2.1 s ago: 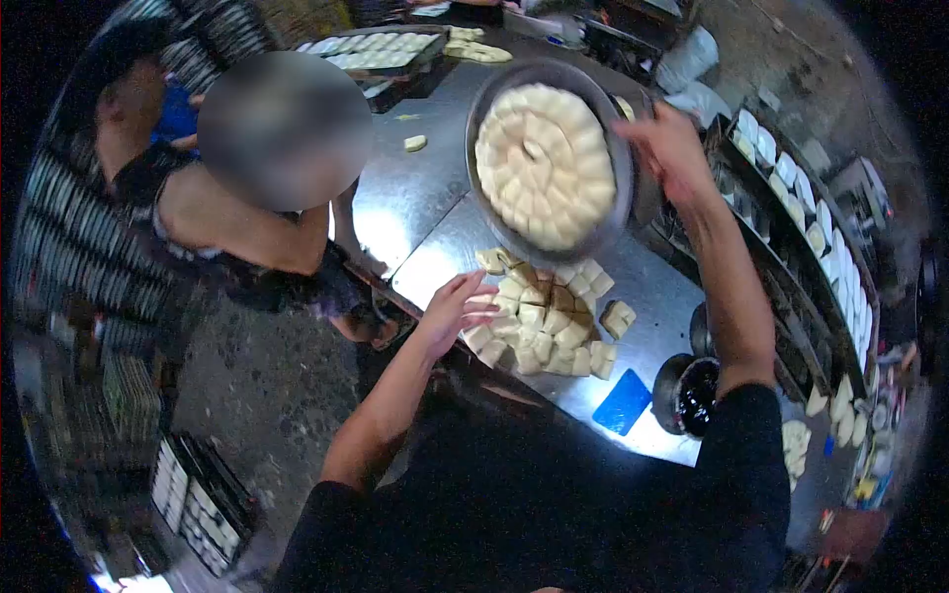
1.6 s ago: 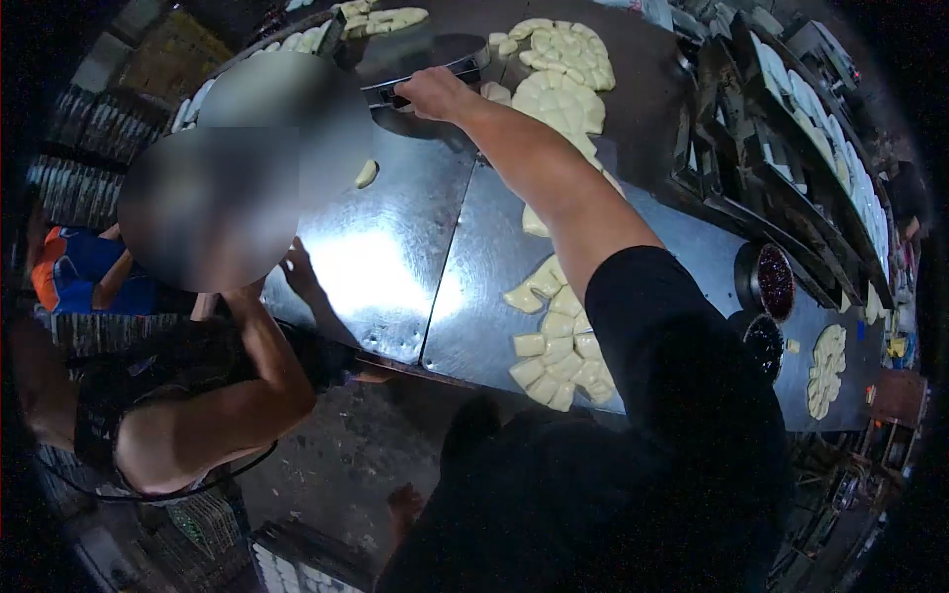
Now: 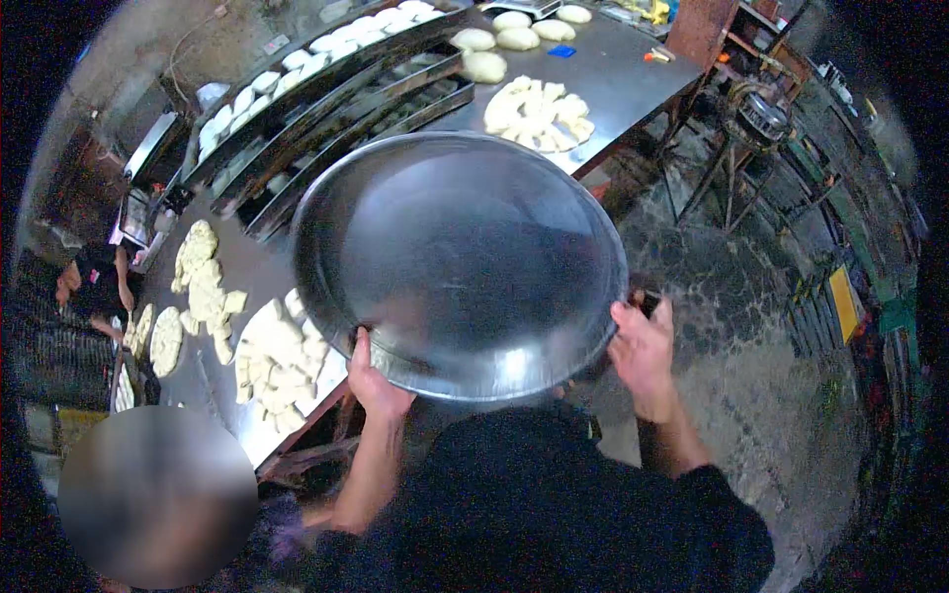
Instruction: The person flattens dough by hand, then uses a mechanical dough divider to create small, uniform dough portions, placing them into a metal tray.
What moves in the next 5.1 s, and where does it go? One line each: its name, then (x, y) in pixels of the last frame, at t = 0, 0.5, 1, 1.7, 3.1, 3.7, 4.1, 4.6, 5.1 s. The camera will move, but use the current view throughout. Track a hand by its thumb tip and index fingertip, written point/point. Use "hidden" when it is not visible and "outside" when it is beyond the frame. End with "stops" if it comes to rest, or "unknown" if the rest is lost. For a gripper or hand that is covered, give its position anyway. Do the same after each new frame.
round metal tray with handle: (460, 267) (671, 186) (628, 99) (607, 82) (610, 82) (614, 85) (607, 82) (593, 79) (588, 84)
pastry brush with orange-tipped handle: (660, 55) (660, 55) (660, 55) (654, 44) (641, 44) (627, 77) (617, 68) (648, 57) (641, 51)
left hand: (359, 335)/(376, 319) (653, 172)/(658, 173) (617, 76)/(618, 80) (602, 62)/(597, 63) (600, 62)/(599, 72) (602, 75)/(599, 78) (596, 73)/(590, 73) (587, 58)/(583, 61) (580, 61)/(577, 66)
right hand: (610, 299)/(622, 302) (764, 205)/(761, 207) (722, 113)/(724, 106) (657, 42)/(652, 38) (648, 31)/(644, 30) (631, 60)/(628, 60) (629, 42)/(623, 40) (649, 42)/(643, 37) (561, 16)/(562, 26)

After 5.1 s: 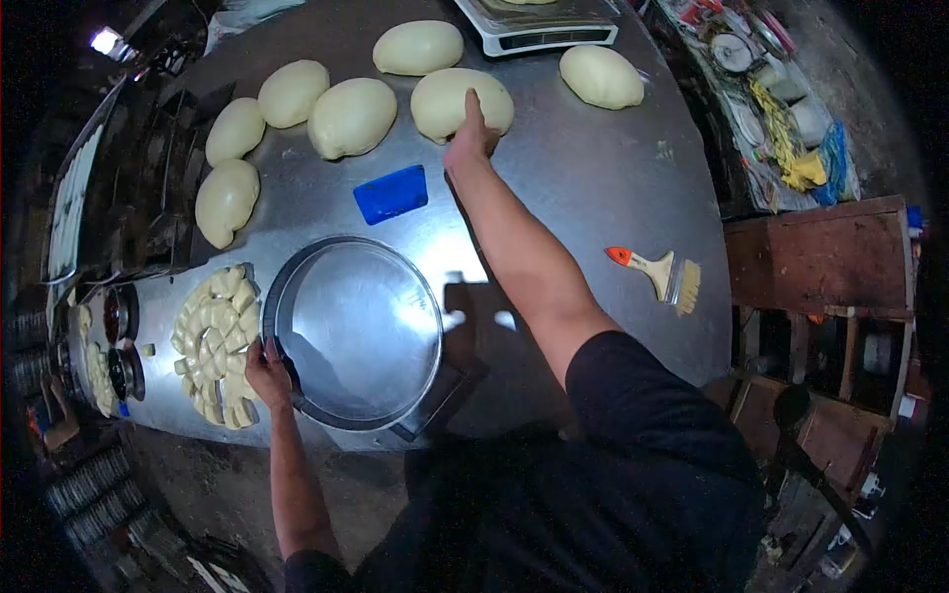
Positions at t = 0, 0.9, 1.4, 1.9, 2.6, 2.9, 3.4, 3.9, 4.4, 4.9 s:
large portion of dough: (461, 104) (479, 466) (552, 401) (553, 360) (548, 369) (552, 360) (553, 350) (569, 400) (571, 503) (582, 495)
left hand: (272, 338)/(272, 338) (417, 543)/(446, 507) (546, 419)/(546, 389) (569, 371)/(561, 319) (541, 459)/(558, 428) (550, 397)/(548, 358) (557, 373)/(545, 316) (603, 461)/(595, 444) outside/(532, 564) (452, 557)/(506, 533)
right hand: (480, 98)/(496, 117) (495, 571)/(515, 512) (616, 419)/(643, 398) (576, 397)/(610, 366) (531, 345)/(554, 286) (569, 377)/(595, 336) (592, 344)/(621, 303) (622, 455)/(602, 427) (589, 557)/(572, 523) (622, 534)/(614, 491)

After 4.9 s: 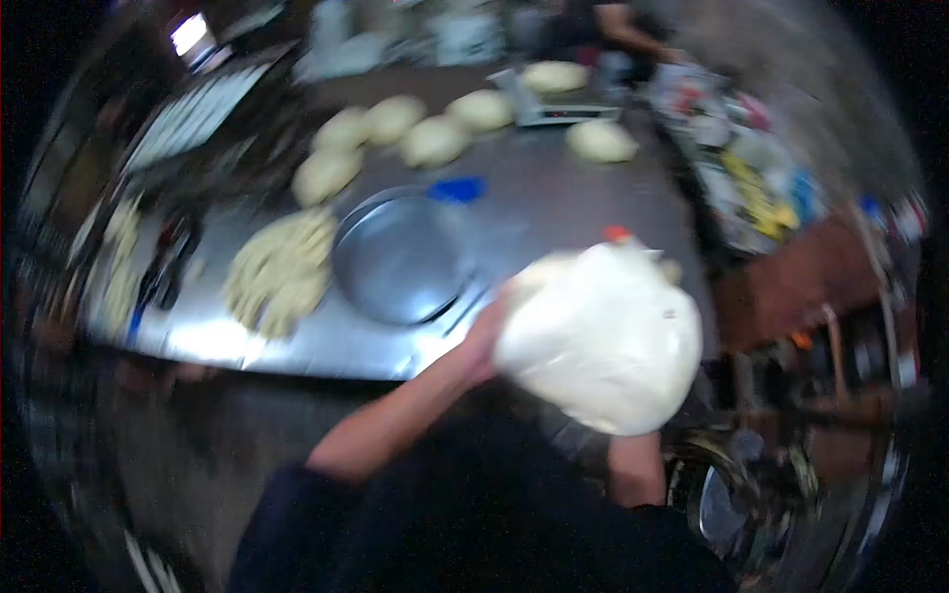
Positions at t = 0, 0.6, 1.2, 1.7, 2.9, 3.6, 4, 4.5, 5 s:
round metal tray with handle: (403, 256) (403, 256) (403, 256) (403, 256) (403, 256) (403, 256) (403, 256) (403, 256) (422, 267)
large portion of dough: (601, 337) (576, 290) (578, 292) (621, 411) (397, 303) (358, 250) (392, 262) (401, 277) (409, 254)
left hand: (508, 273)/(546, 281) (561, 263)/(556, 241) (549, 241)/(532, 232) (653, 512)/(658, 481) (283, 285)/(347, 275) (354, 276)/(344, 249) (377, 263)/(364, 238) (407, 289)/(401, 259) (386, 266)/(384, 239)
right hand: (639, 298)/(621, 278) (576, 266)/(578, 256) (552, 307)/(557, 276) (640, 414)/(617, 397) (440, 280)/(440, 258) (362, 243)/(364, 227) (404, 256)/(404, 228) (416, 259)/(424, 228) (422, 283)/(433, 258)

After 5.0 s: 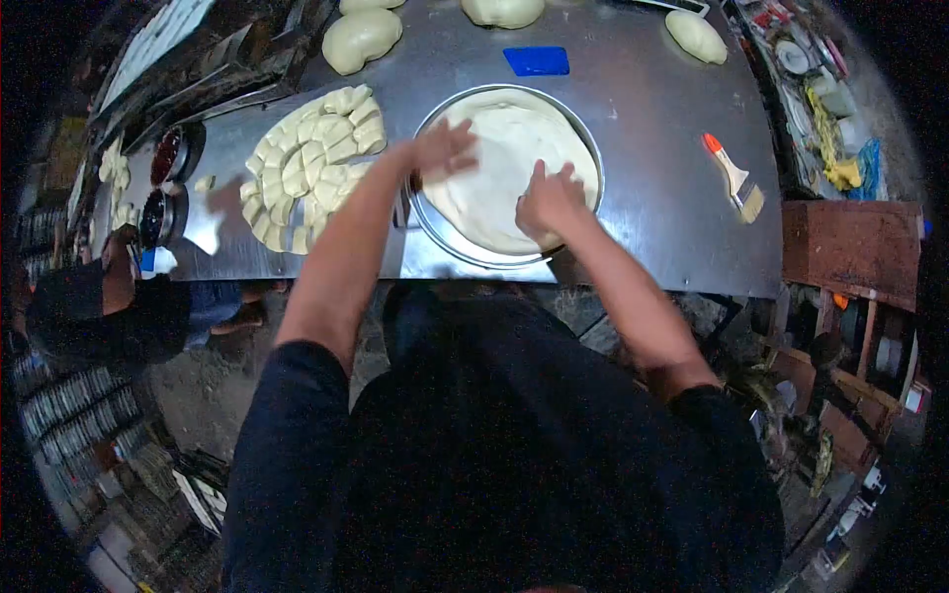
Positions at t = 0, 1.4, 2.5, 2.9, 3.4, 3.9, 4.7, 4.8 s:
round metal tray with handle: (506, 175) (491, 195) (491, 195) (491, 195) (522, 277) (598, 416) (722, 433) (730, 420)
large portion of dough: (509, 170) (488, 190) (485, 190) (499, 206) (547, 327) (609, 459) (723, 467) hidden
left hand: (480, 184)/(472, 148) (470, 179)/(463, 158) (512, 247)/(497, 191) (519, 277)/(504, 209) (454, 327)/(447, 327) (582, 423)/(569, 415) (784, 486)/(790, 476) (828, 492)/(837, 479)
right hand: (527, 209)/(538, 177) (509, 183)/(515, 151) (491, 164)/(486, 132) (573, 199)/(601, 164) (589, 377)/(625, 376) (623, 503)/(626, 504) (718, 495)/(710, 494) (721, 476)/(714, 474)

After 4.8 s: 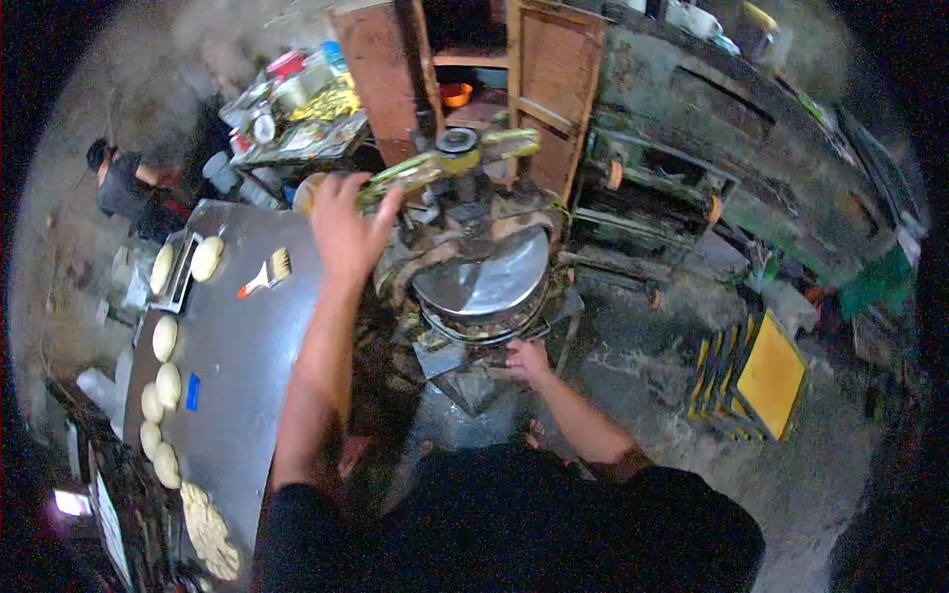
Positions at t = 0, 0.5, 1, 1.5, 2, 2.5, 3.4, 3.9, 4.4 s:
long metal lever of the dough divider: (415, 62) (379, 83) (326, 121) (521, 305) (575, 298) (562, 319) (478, 103) (430, 14) (434, 49)

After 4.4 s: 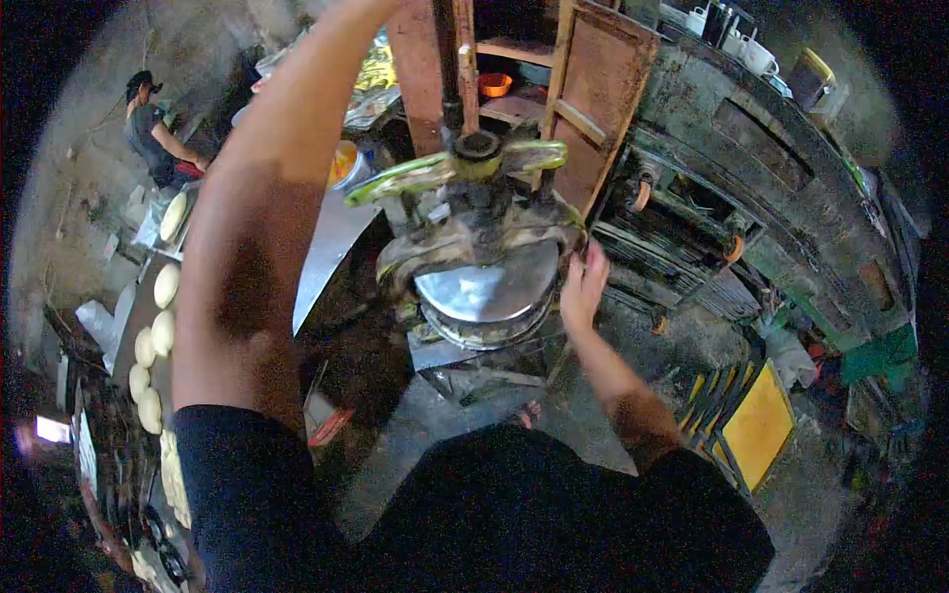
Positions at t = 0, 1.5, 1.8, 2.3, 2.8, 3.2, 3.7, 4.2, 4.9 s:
round metal tray with handle: (486, 314) (416, 584) outside outside outside outside outside (144, 580) (136, 553)
large portion of dough: hidden outside outside outside outside outside outside outside (130, 569)
long metal lever of the dough divider: (446, 52) (552, 534) hidden hidden hidden hidden hidden hidden hidden
left hand: outside outside outside outside outside outside outside outside/(133, 588) (123, 561)/(117, 553)
right hand: (571, 286)/(586, 279) (456, 592)/(454, 576) outside outside outside outside outside outside (129, 570)/(129, 569)

